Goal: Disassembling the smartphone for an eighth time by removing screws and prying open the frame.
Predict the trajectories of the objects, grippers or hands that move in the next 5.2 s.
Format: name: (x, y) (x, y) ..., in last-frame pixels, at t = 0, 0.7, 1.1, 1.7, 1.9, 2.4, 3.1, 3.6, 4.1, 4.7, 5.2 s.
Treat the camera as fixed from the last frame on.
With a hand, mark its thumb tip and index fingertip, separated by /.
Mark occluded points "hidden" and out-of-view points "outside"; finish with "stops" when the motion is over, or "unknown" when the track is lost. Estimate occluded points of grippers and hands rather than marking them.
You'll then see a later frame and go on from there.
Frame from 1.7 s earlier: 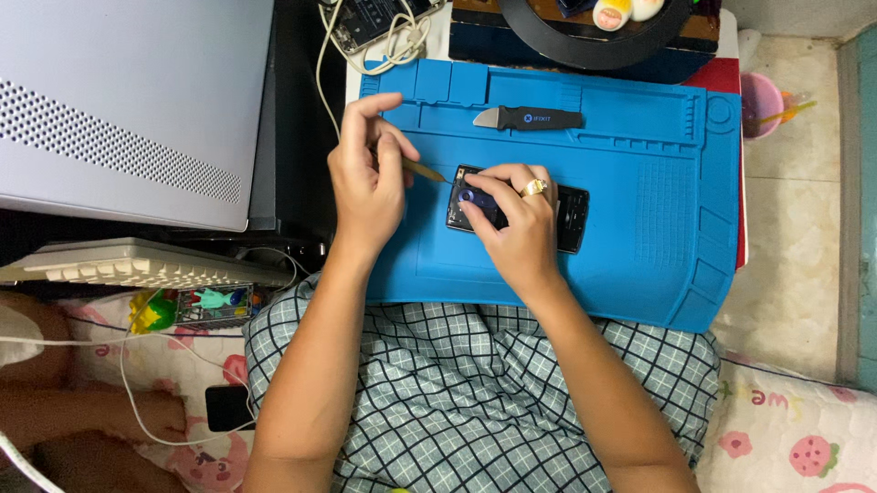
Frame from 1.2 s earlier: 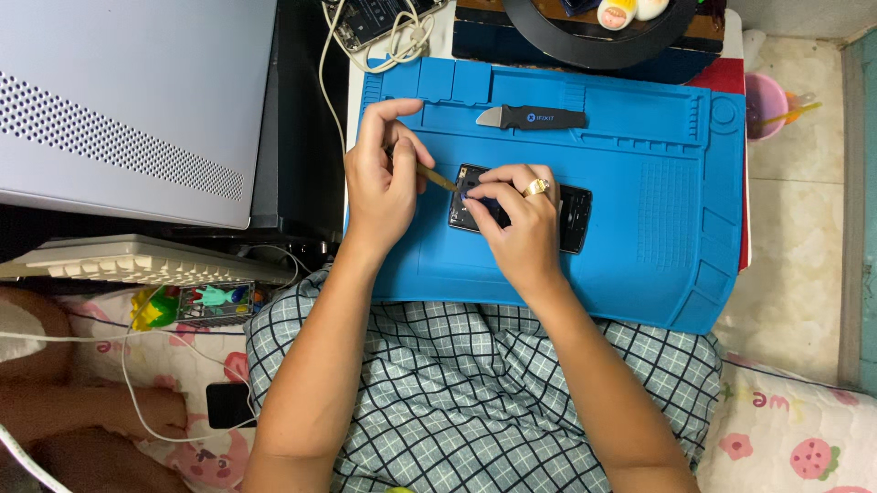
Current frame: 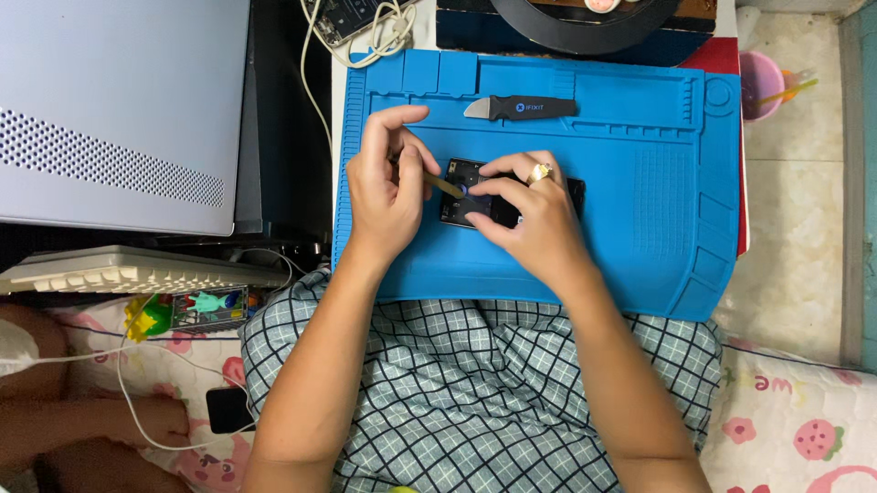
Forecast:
brass precision screwdriver: (433, 179) (435, 179) (449, 200) hidden hidden hidden hidden hidden hidden hidden (422, 192)
left hand: (408, 145)/(426, 117) (410, 146)/(426, 115) (443, 168)/(463, 142) (494, 193)/(527, 180) (506, 194)/(524, 194) (519, 201)/(530, 198) (519, 206)/(522, 200) (504, 201)/(534, 174) (505, 209)/(523, 183) (497, 216)/(500, 215) (419, 174)/(433, 153)
right hand: (472, 212)/(475, 195) (473, 201)/(479, 201) (492, 193)/(489, 186) (495, 192)/(501, 188) (489, 208)/(494, 186) (491, 198)/(494, 190) (502, 194)/(498, 191) (498, 193)/(494, 187) (492, 198)/(493, 184) (499, 188)/(499, 192) (485, 186)/(486, 187)

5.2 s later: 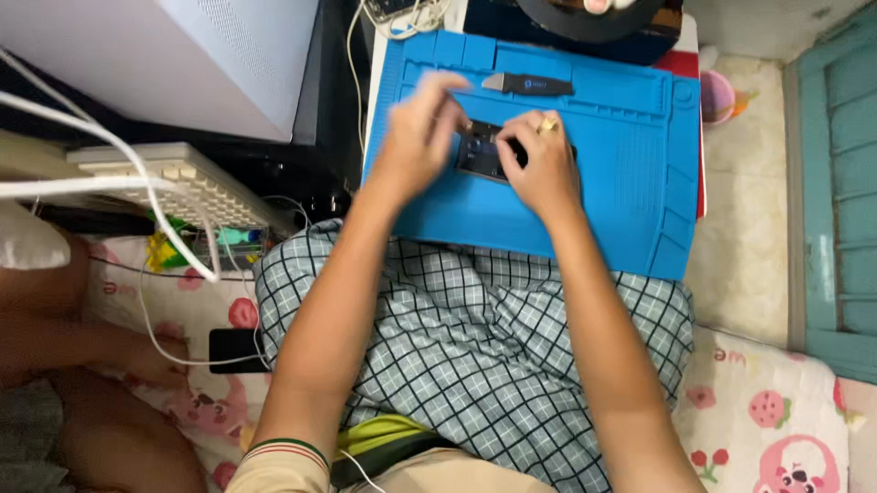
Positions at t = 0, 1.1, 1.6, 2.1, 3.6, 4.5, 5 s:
brass precision screwdriver: (456, 123) (464, 122) (467, 120) (465, 120) (447, 119) (440, 102) (441, 104)
left hand: (455, 108)/(469, 89) (449, 92)/(449, 84) (455, 91)/(454, 86) (453, 91)/(453, 83) (432, 81)/(438, 74) (420, 72)/(425, 67) (423, 72)/(428, 68)
right hand: (500, 139)/(501, 140) (494, 145)/(499, 129) (502, 138)/(507, 141) (502, 138)/(507, 142) (526, 134)/(511, 113) (521, 143)/(503, 119) (522, 141)/(503, 120)

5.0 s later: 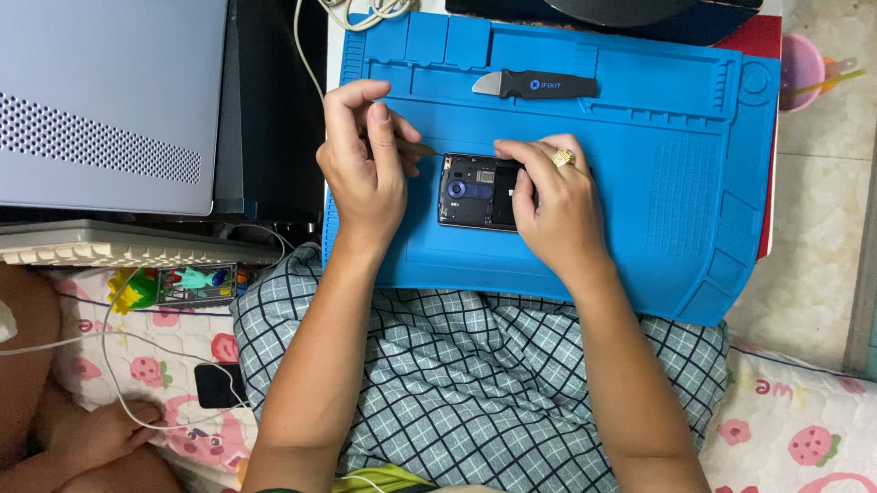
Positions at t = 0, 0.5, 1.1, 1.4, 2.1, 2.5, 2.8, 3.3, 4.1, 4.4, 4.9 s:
black smartphone with back cover off: (517, 196) (517, 195) (526, 202) (533, 209) (532, 211) (532, 211) (531, 213) (527, 214) (526, 215) (533, 211) (534, 197)
brass precision screwdriver: (406, 145) (400, 142) (375, 137) (386, 152) (456, 191) (457, 193) (462, 192) (455, 197) (456, 202) (416, 195) (348, 184)
left hand: (374, 107)/(384, 94) (366, 104)/(376, 90) (326, 104)/(336, 90) (341, 111)/(350, 100) (435, 158)/(448, 141) (439, 160)/(453, 147) (455, 161)/(476, 146) (450, 172)/(471, 168) (444, 188)/(483, 154) (450, 199)/(498, 152) (450, 180)/(483, 143)
right hand: (526, 169)/(498, 145) (529, 242)/(548, 156) (558, 235)/(556, 170) (568, 219)/(563, 172) (570, 192)/(552, 170) (570, 193)/(550, 175) (571, 194)/(549, 175) (572, 202)/(553, 174) (564, 200)/(552, 178) (568, 193)/(552, 169) (561, 174)/(546, 148)

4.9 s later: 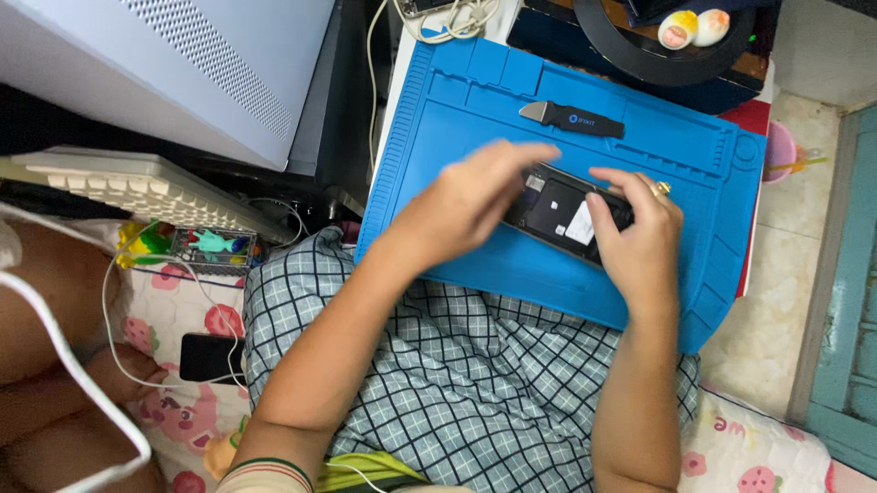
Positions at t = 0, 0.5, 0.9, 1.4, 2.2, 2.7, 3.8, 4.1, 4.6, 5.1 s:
black smartphone with back cover off: (565, 214) (551, 206) (551, 206) (551, 206) (551, 206) (551, 206) (548, 206) (547, 203) (545, 208) (547, 210)
brass precision screwdriver: (441, 163) (383, 138) (381, 169) (385, 173) (421, 186) (498, 361) (459, 134) (461, 123) (472, 130) (522, 135)
left hand: (515, 179)/(559, 149) (354, 130)/(361, 112) (361, 159)/(365, 144) (363, 159)/(368, 149) (408, 168)/(406, 150) (506, 331)/(525, 328) (477, 118)/(464, 111) (469, 111)/(451, 83) (486, 125)/(475, 101) (526, 142)/(556, 114)
right hand: (594, 196)/(587, 170) (422, 217)/(422, 197) (406, 186)/(423, 185) (529, 97)/(526, 89) (595, 358)/(589, 351) (517, 363)/(512, 346) (537, 195)/(551, 167) (509, 222)/(535, 167) (509, 234)/(526, 176) (499, 227)/(520, 173)

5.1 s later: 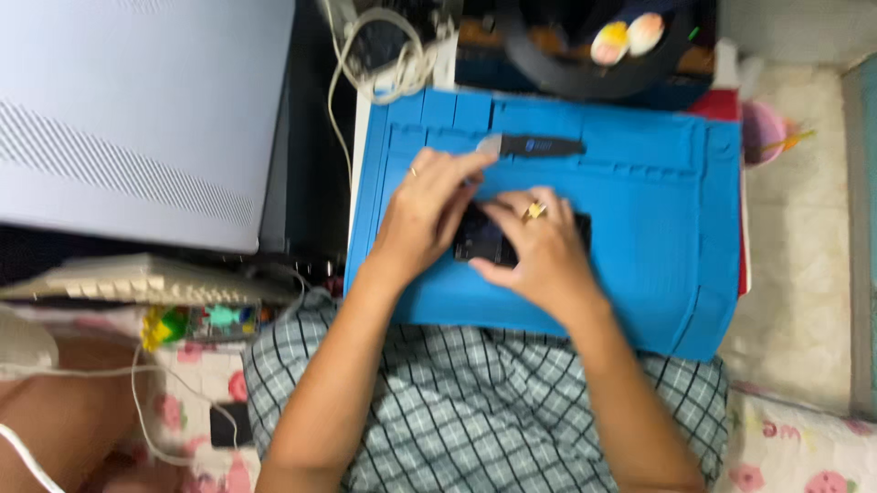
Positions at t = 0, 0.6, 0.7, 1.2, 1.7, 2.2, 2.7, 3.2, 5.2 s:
brass precision screwdriver: (467, 182) (451, 186) (449, 187) (456, 182) (460, 181) (456, 178) (459, 179) (454, 179) hidden
left hand: (474, 186)/(492, 159) (461, 192)/(472, 153) (464, 191)/(472, 160) (463, 193)/(477, 151) (465, 193)/(470, 153) (461, 191)/(468, 150) (458, 193)/(473, 153) (456, 192)/(467, 150) (428, 179)/(430, 187)

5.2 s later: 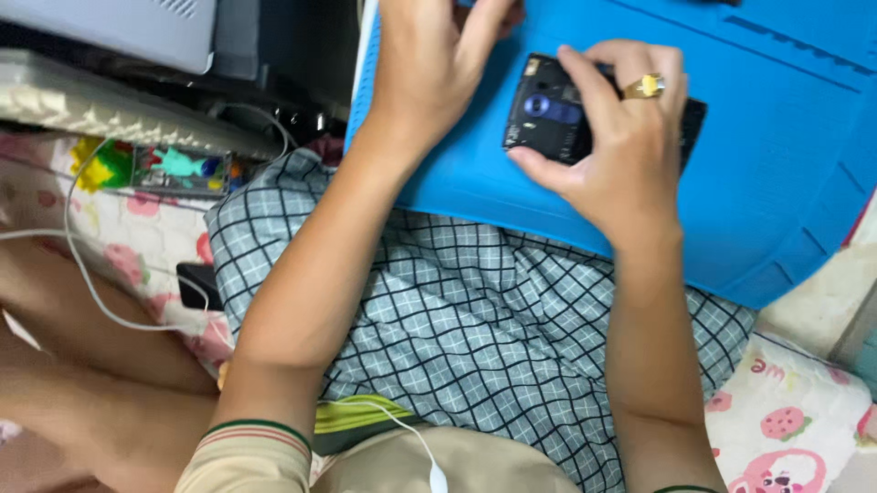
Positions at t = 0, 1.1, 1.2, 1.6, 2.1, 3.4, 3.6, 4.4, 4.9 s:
black smartphone with back cover off: (603, 120) (608, 123) (604, 127) (607, 123) (601, 124) (612, 135) (614, 136) (610, 130) (603, 133)
brass precision screwdriver: hidden (532, 11) (526, 15) (560, 9) (570, 20) hidden hidden hidden hidden
left hand: outside/(501, 5) (547, 35)/outside (540, 37)/outside (550, 39)/outside (565, 39)/outside (565, 45)/outside (561, 50)/outside (556, 60)/outside (554, 60)/outside
right hand: (510, 139)/(564, 52) (514, 150)/(558, 68) (512, 155)/(555, 73) (514, 153)/(557, 74) (514, 153)/(554, 74) (512, 156)/(561, 84) (517, 157)/(565, 82) (514, 158)/(554, 77) (512, 154)/(555, 81)

